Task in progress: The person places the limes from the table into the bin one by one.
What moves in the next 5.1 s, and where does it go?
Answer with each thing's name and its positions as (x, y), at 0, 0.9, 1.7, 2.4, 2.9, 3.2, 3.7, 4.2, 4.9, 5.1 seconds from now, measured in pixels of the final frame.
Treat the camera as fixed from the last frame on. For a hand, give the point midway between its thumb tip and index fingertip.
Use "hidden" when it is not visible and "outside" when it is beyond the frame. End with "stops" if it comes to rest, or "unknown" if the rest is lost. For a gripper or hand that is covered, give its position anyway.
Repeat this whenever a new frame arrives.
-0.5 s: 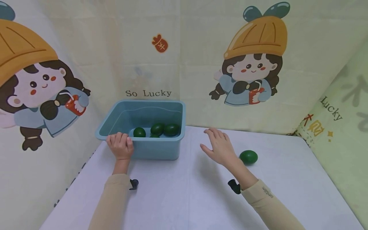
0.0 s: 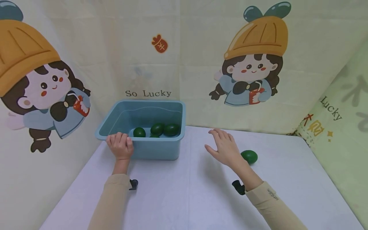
right hand: (208, 140) (220, 144) (232, 146) (244, 149) (250, 153) (252, 155) unknown

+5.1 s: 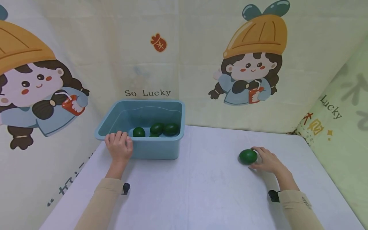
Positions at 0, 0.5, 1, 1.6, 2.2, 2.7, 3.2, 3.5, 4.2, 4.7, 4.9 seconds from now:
green lime: (248, 157) (248, 157) (248, 157) (247, 157) (246, 156) (245, 155) (245, 152) (245, 151) (241, 148) (239, 145) (238, 144)
right hand: (253, 159) (251, 160) (250, 160) (249, 160) (249, 158) (250, 157) (249, 155) (249, 153) (245, 150) (243, 148) (242, 147)

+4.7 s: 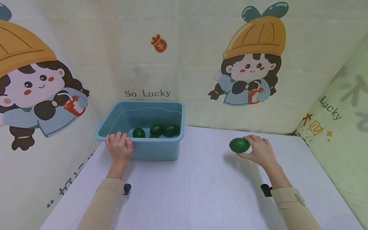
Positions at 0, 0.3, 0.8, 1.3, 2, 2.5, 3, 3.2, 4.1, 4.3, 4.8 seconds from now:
green lime: (239, 145) (239, 144) (235, 142) (232, 139) (225, 136) (218, 134) (210, 132) (208, 130) (198, 125) (195, 124) (188, 123)
right hand: (243, 148) (242, 147) (240, 145) (236, 141) (227, 138) (220, 136) (213, 134) (211, 132) (200, 126) (198, 125) (190, 124)

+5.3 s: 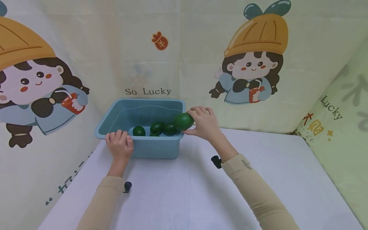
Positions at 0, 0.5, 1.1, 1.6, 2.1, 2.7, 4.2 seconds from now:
green lime: (183, 121) (177, 122) (174, 123) (173, 124) hidden hidden hidden
right hand: (185, 123) (179, 123) (175, 124) (174, 124) (175, 124) (179, 124) (236, 123)

